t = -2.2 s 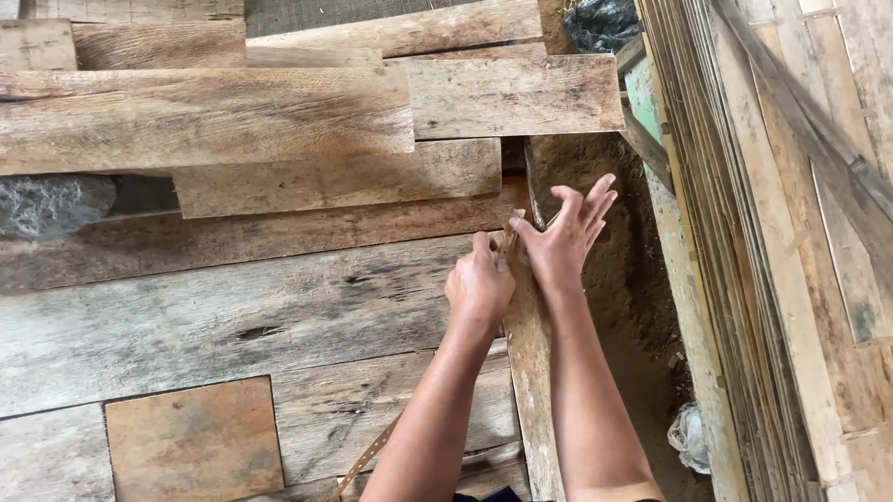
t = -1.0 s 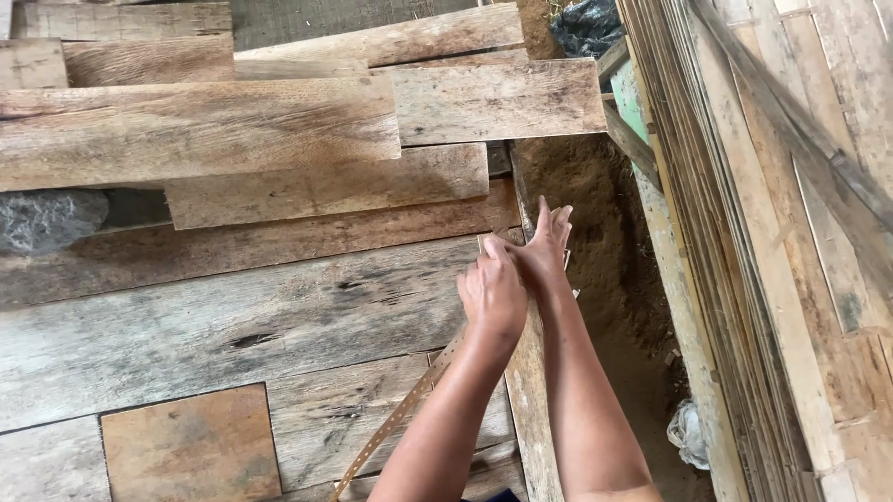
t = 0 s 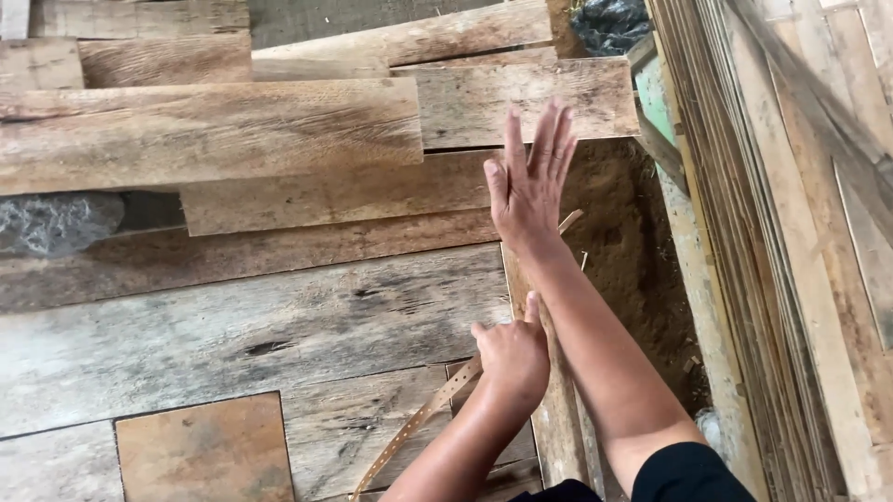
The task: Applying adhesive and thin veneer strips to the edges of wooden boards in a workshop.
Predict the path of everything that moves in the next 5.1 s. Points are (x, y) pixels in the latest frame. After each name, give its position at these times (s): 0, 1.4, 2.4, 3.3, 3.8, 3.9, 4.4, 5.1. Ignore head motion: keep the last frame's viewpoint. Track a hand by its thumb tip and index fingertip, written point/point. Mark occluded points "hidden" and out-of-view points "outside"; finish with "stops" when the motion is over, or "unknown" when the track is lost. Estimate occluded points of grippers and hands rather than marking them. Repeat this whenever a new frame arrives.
perforated brown paper tape strip: (419, 418) (377, 443) outside outside outside outside (238, 483) (268, 415)
wide tan veneer sheet: (342, 195) (451, 105) (487, 63) (487, 63) (487, 63) (487, 63) hidden hidden
left hand: (519, 348)/(526, 297) (495, 353)/(483, 319) outside outside outside outside outside outside
right hand: (494, 157)/(512, 110) (485, 145)/(512, 96) outside outside outside (425, 482)/(418, 481) (285, 462)/(289, 456) outside/(238, 470)

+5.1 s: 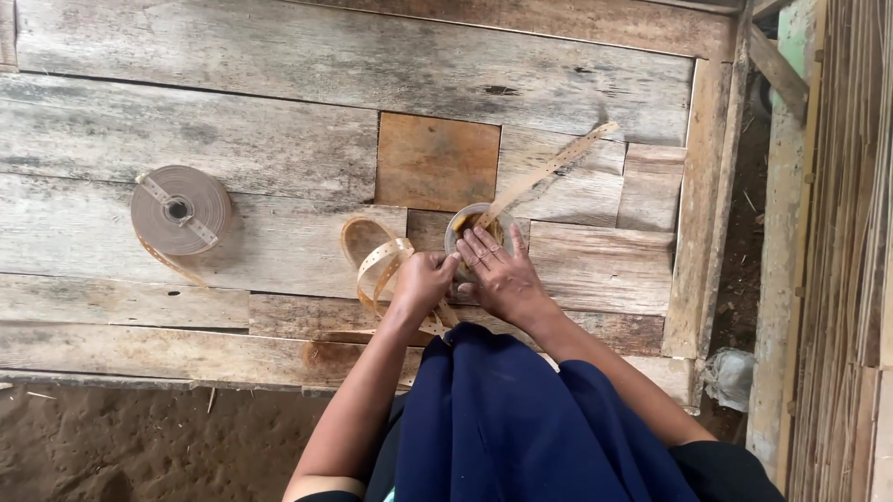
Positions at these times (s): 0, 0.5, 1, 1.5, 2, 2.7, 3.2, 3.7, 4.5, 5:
perforated brown paper tape strip: (523, 185) (486, 212) (466, 327) (526, 289) (543, 211) (541, 204) (504, 217) (535, 310) (655, 326) (773, 325)
left hand: (458, 261)/(456, 286) (455, 278)/(460, 323) (474, 457)/(472, 481) (499, 357)/(527, 363) (507, 265)/(515, 276) (467, 263)/(467, 286) (456, 271)/(461, 305) (519, 352)/(541, 339) (643, 239)/(640, 225) (791, 283)/(778, 265)
right hand: (460, 288)/(459, 242) (467, 280)/(463, 240) (468, 285)/(465, 237) (568, 247)/(562, 242) (542, 241)/(509, 251) (488, 270)/(487, 234) (476, 283)/(467, 241) (539, 239)/(501, 236) (675, 402)/(654, 381) (763, 368)/(754, 369)

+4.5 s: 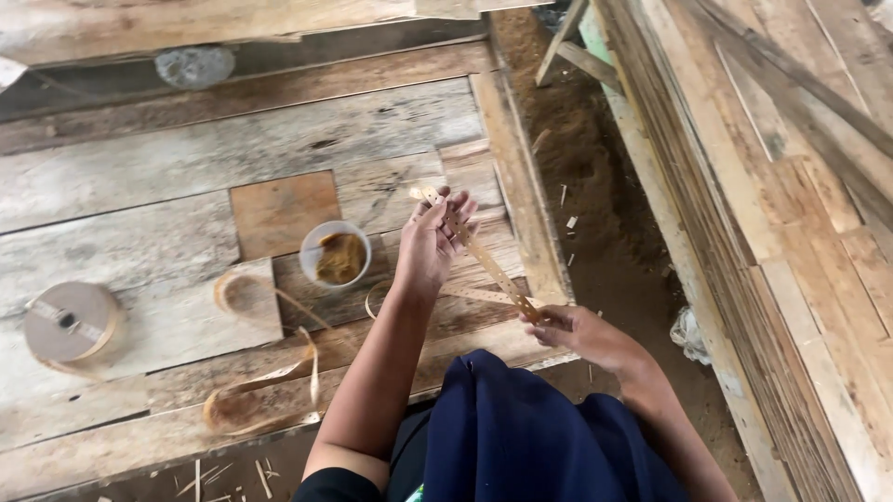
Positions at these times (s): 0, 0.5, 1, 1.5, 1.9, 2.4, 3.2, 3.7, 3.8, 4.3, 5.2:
perforated brown paper tape strip: (491, 268) (575, 228) (516, 210) (483, 167) (486, 161) (488, 172) (488, 179) (488, 177) (489, 180) (487, 178) (486, 171)
left hand: (440, 200)/(443, 191) (560, 188)/(558, 179) (488, 150)/(497, 148) (463, 96)/(463, 106) (467, 85)/(463, 78) (462, 92)/(461, 93) (460, 90)/(450, 86) (469, 105)/(471, 97) (471, 109)/(471, 99) (473, 114)/(470, 96) (470, 120)/(469, 83)
right hand: (533, 327)/(525, 318) (586, 268)/(584, 272) (540, 270)/(541, 281) (509, 235)/(506, 244) (507, 243)/(506, 250) (509, 257)/(509, 267) (509, 267)/(510, 274) (509, 254)/(507, 270) (509, 256)/(507, 270) (507, 254)/(507, 266) (503, 236)/(503, 248)

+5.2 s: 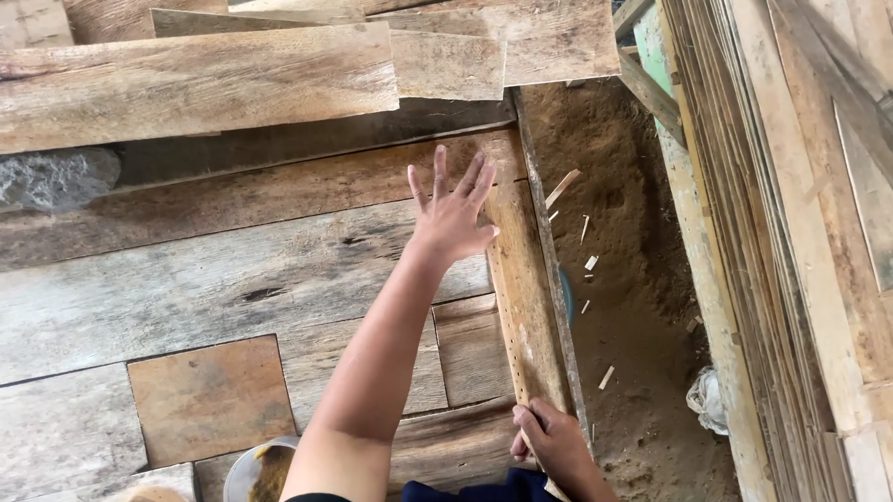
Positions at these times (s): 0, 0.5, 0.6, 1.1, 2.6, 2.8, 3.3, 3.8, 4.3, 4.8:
perforated brown paper tape strip: (505, 314) (506, 320) (507, 324) (511, 343) (517, 364) (518, 368) (520, 374) (526, 382) (532, 388) (536, 395)
left hand: (489, 228)/(492, 162) (499, 283)/(499, 241) (500, 283)/(496, 243) (505, 288)/(499, 247) (506, 357)/(494, 303) (516, 336)/(513, 296) (511, 327)/(512, 290) (510, 315)/(514, 279) (530, 334)/(516, 276) (532, 344)/(535, 299)
right hand: (518, 413)/(517, 431) (518, 407)/(515, 428) (518, 410)/(517, 425) (529, 447)/(526, 458) (533, 433)/(525, 445) (532, 429)/(524, 443) (538, 459)/(541, 450) (543, 452)/(534, 460) stops

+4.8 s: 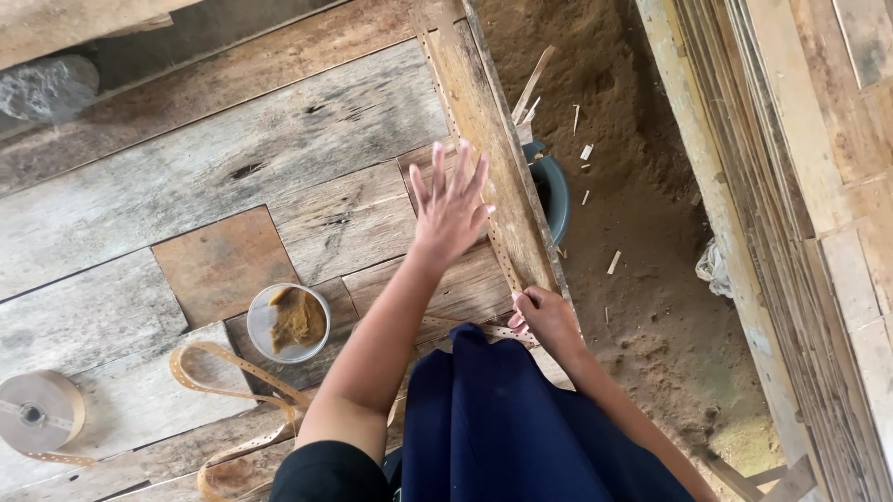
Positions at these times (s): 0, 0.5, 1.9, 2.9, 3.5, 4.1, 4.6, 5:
perforated brown paper tape strip: (502, 254) (511, 275) (519, 298) (522, 311) (531, 323) (522, 329) (527, 335) (524, 323)
plastic cup with yellow sponge: (289, 322) (289, 322) (289, 322) (289, 322) (289, 322) (289, 322) (289, 322) (270, 320)
left hand: (489, 203)/(484, 156) (501, 251)/(497, 220) (499, 245)/(495, 214) (507, 265)/(516, 229) (527, 294)/(513, 246) (532, 303)/(523, 258) (518, 301)/(515, 264) (520, 304)/(519, 266)
right hand: (514, 300)/(513, 313) (515, 300)/(511, 308) (542, 350)/(534, 362) (534, 346)/(526, 356) (534, 346)/(527, 357) (540, 343)/(530, 348) (520, 325)/(526, 313) (319, 332)/(312, 328)

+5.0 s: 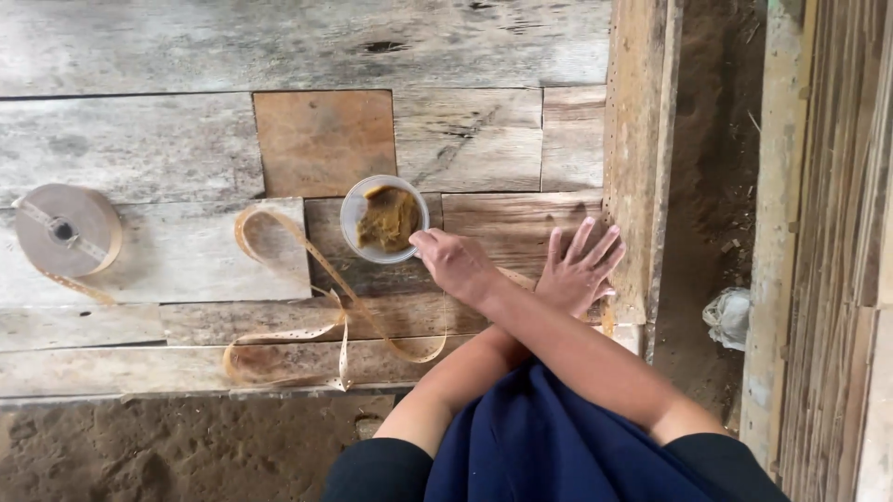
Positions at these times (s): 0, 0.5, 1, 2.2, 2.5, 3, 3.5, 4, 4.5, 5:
perforated brown paper tape strip: (608, 307) (608, 328) (606, 323) (595, 305) (598, 306) (588, 307) (590, 312) (590, 321) (599, 330) (594, 333)
plastic cup with yellow sponge: (384, 219) (602, 168) (601, 161) stops
left hand: (609, 288)/(623, 249) (605, 290)/(616, 252) (605, 289)/(612, 256) (615, 277)/(625, 237) (620, 276)/(623, 233) (616, 274)/(624, 231) (622, 286)/(624, 232) (620, 288)/(631, 254) (621, 315)/(625, 262) (618, 326)/(628, 261)
right hand: (422, 249)/(415, 243) (598, 226)/(592, 205) (556, 182)/(574, 173) (611, 310)/(605, 315) (609, 322)/(606, 328) (594, 323)/(590, 340) (593, 327)/(587, 341) (602, 327)/(594, 342) (606, 328)/(602, 347) (613, 337)/(602, 346)

